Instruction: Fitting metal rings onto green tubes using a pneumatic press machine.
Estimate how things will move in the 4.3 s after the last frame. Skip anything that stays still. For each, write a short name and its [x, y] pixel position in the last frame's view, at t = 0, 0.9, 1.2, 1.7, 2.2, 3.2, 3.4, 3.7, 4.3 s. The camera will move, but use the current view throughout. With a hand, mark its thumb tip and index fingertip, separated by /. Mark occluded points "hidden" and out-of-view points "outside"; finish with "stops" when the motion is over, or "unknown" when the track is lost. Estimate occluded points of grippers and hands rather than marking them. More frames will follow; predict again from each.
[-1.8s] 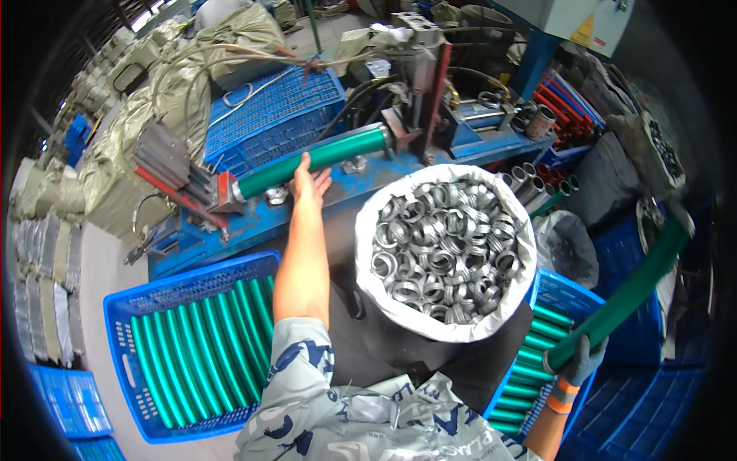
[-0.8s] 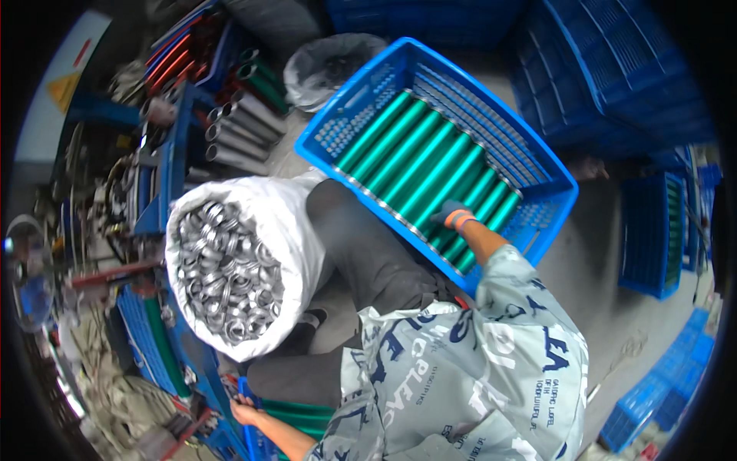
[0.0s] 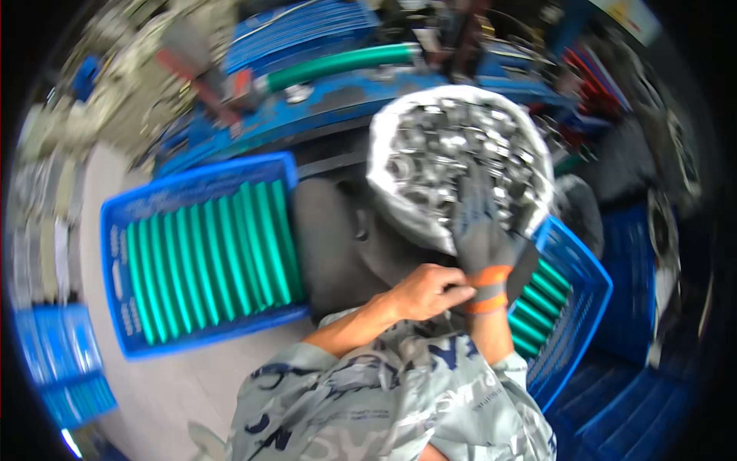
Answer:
green tube: hidden [256, 250] [254, 246] [261, 214] [375, 209] [371, 221] [380, 220] [381, 222] [356, 213]
threaded metal ring: hidden hidden hidden hidden [489, 192] [471, 197] [478, 199] [479, 205] [523, 197]
left hand: [473, 294]/[459, 294] [263, 221]/[246, 218] [272, 234]/[248, 234] [281, 225]/[256, 211] [363, 229]/[373, 186] [369, 243]/[376, 202] [375, 243]/[377, 199] [373, 244]/[378, 201] [354, 247]/[349, 204]
right hand: [535, 207]/[489, 170] [492, 142]/[517, 116] [489, 151]/[512, 130] [466, 223]/[480, 221] [514, 202]/[491, 162] [456, 216]/[474, 159] [474, 240]/[510, 149] [466, 240]/[499, 155] [546, 197]/[525, 167]

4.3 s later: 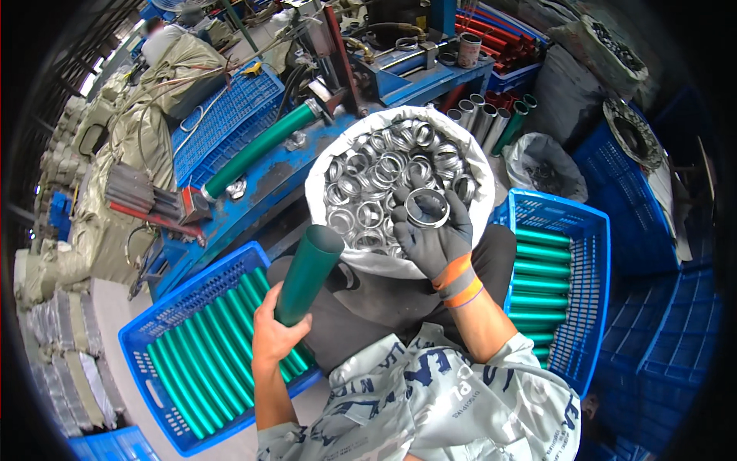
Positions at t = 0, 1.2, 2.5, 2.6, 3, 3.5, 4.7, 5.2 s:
green tube: [297, 290] [300, 289] [297, 303] [295, 306] [294, 310] [298, 314] [237, 298] [278, 276]
threaded metal ring: [427, 207] [433, 217] [377, 238] [373, 243] [363, 251] [365, 256] [200, 242] [186, 318]
left hand: [310, 318]/[290, 284] [314, 318]/[293, 287] [298, 322]/[290, 287] [296, 326]/[290, 290] [297, 330]/[290, 293] [304, 329]/[298, 293] [278, 319]/[259, 291] [237, 293]/[250, 271]
right hand: [452, 193]/[416, 179] [446, 202]/[404, 196] [388, 252]/[379, 230] [380, 258]/[372, 227] [370, 275]/[359, 231] [357, 273]/[353, 221] [401, 221]/[401, 212] [399, 233]/[385, 205]

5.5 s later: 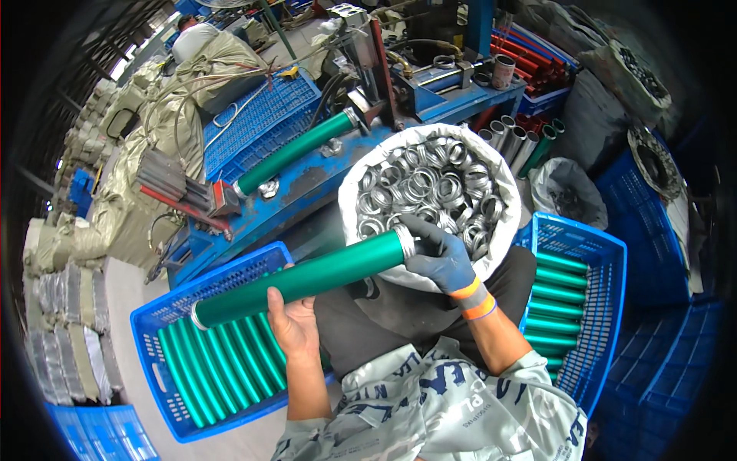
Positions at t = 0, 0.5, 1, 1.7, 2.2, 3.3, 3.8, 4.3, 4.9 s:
green tube with metal end rings: [294, 150] [294, 150] [294, 150] [399, 54] [580, 172] [559, 366] [532, 362] hidden hidden
green tube: [302, 280] [287, 276] [258, 257] [302, 213] [296, 151] stops
threaded metal ring: [197, 315] [201, 314] [198, 302] [223, 241] [234, 190] hidden hidden hidden [236, 191]
threaded metal ring: [404, 241] [371, 229] [298, 202] [374, 173] [354, 114] hidden hidden hidden [350, 118]
left hand: [270, 290]/[278, 270] [262, 288]/[270, 268] [227, 281]/[245, 264] [285, 220]/[293, 214] [290, 146]/[297, 152] [282, 225]/[280, 220] [310, 227]/[303, 223] [322, 248]/[313, 244] [303, 319]/[282, 324]
right hand: [408, 266]/[404, 220] [371, 244]/[372, 216] [310, 145]/[313, 133] [394, 130]/[393, 106] [547, 243]/[528, 208] [546, 362]/[543, 367] [520, 354]/[509, 366] [521, 256]/[535, 234] [426, 249]/[423, 229]

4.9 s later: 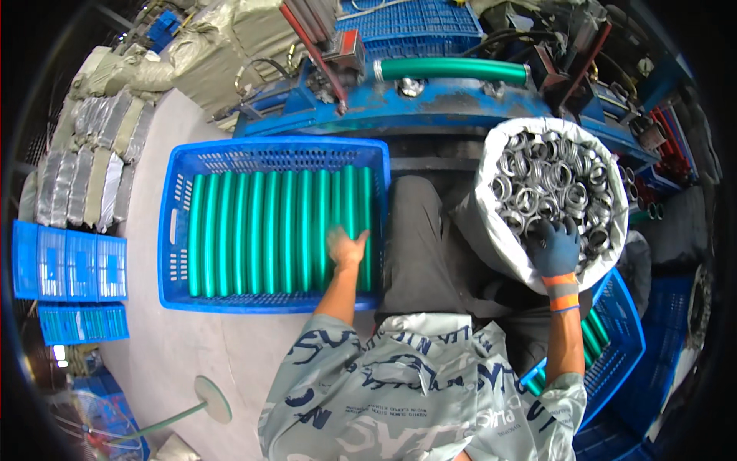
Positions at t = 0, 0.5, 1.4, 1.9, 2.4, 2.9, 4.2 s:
green tube: [349, 228] [351, 180] [495, 246] [475, 239] [434, 202] [455, 217] [436, 182]
threaded metal ring: hidden hidden [573, 254] [552, 234] [269, 88] [323, 186] [311, 189]
threaded metal ring: hidden hidden hidden hidden hidden [539, 229] [526, 185]
left hand: [364, 233]/[338, 228] [362, 202]/[339, 187] [456, 256]/[480, 220] [449, 253]/[468, 211] [416, 195]/[411, 171] [388, 197]/[408, 185] [369, 180]/[397, 168]
right hand: [535, 241]/[543, 222] [566, 228]/[561, 226] [555, 268]/[569, 216] [556, 233]/[565, 199] [530, 214]/[531, 202] [542, 228]/[542, 218] [558, 150]/[547, 129]

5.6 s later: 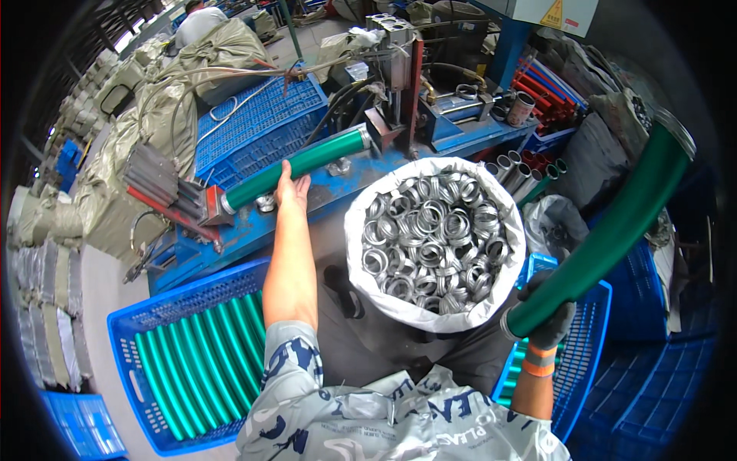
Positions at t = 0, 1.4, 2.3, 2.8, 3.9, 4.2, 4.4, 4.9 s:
green tube: [610, 236] [517, 384] hidden hidden hidden hidden hidden hidden
green tube: hidden hidden [298, 309] [345, 343] [337, 352] [335, 347] [333, 338] [300, 333]
threaded metal ring: [227, 204] hidden [238, 215] stops
threaded metal ring: hidden hidden [455, 294] [448, 297] [424, 314] [414, 305] [377, 280] [236, 252]
left hand: [287, 161]/[293, 168] [309, 342]/[297, 342] [296, 327]/[279, 300] [336, 360]/[336, 325] [338, 366]/[340, 329] [338, 360]/[337, 323] [346, 365]/[330, 326] [326, 359]/[315, 325]
right hand: [575, 309]/[548, 272] [526, 378]/[528, 379] [480, 289]/[458, 281] [473, 301]/[454, 255] [411, 330]/[416, 278] [405, 317]/[410, 266] [424, 288]/[418, 259] [426, 286]/[421, 276]

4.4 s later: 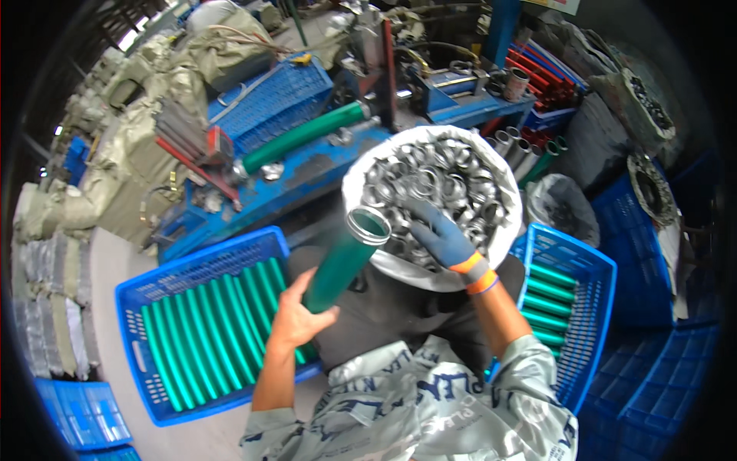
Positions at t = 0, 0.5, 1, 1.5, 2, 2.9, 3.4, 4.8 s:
green tube: [303, 135] [303, 135] [303, 135] [303, 135] [303, 135] [277, 95] [523, 190] [522, 196]
green tube: [326, 282] [292, 270] [297, 268] [295, 269] [288, 263] [280, 253] [298, 138] [300, 141]
threaded metal ring: [242, 167] [242, 167] [242, 167] [242, 167] [242, 167] [185, 80] [539, 92] [537, 102]
threaded metal ring: [365, 109] [365, 109] [365, 109] [365, 109] [365, 109] [441, 221] [475, 280] [473, 283]
threaded metal ring: [368, 226] [239, 191] [198, 289] [191, 294] [194, 291] [208, 290] [232, 175] [236, 175]
threaded metal ring: hidden [422, 224] [415, 233] [398, 243] [378, 234] [354, 215] [364, 109] [365, 114]
left hand: [337, 310]/[323, 271] [315, 295]/[308, 265] [251, 275]/[269, 257] [257, 277]/[272, 259] [256, 272]/[269, 254] [267, 262]/[269, 253] [291, 133]/[293, 137] [291, 134]/[296, 144]
right hand: [414, 234]/[409, 208] [419, 239]/[415, 231] [423, 237]/[416, 222] [403, 254]/[398, 212] [385, 233]/[378, 211] [332, 130]/[332, 96] [509, 234]/[493, 209] [509, 237]/[492, 219]

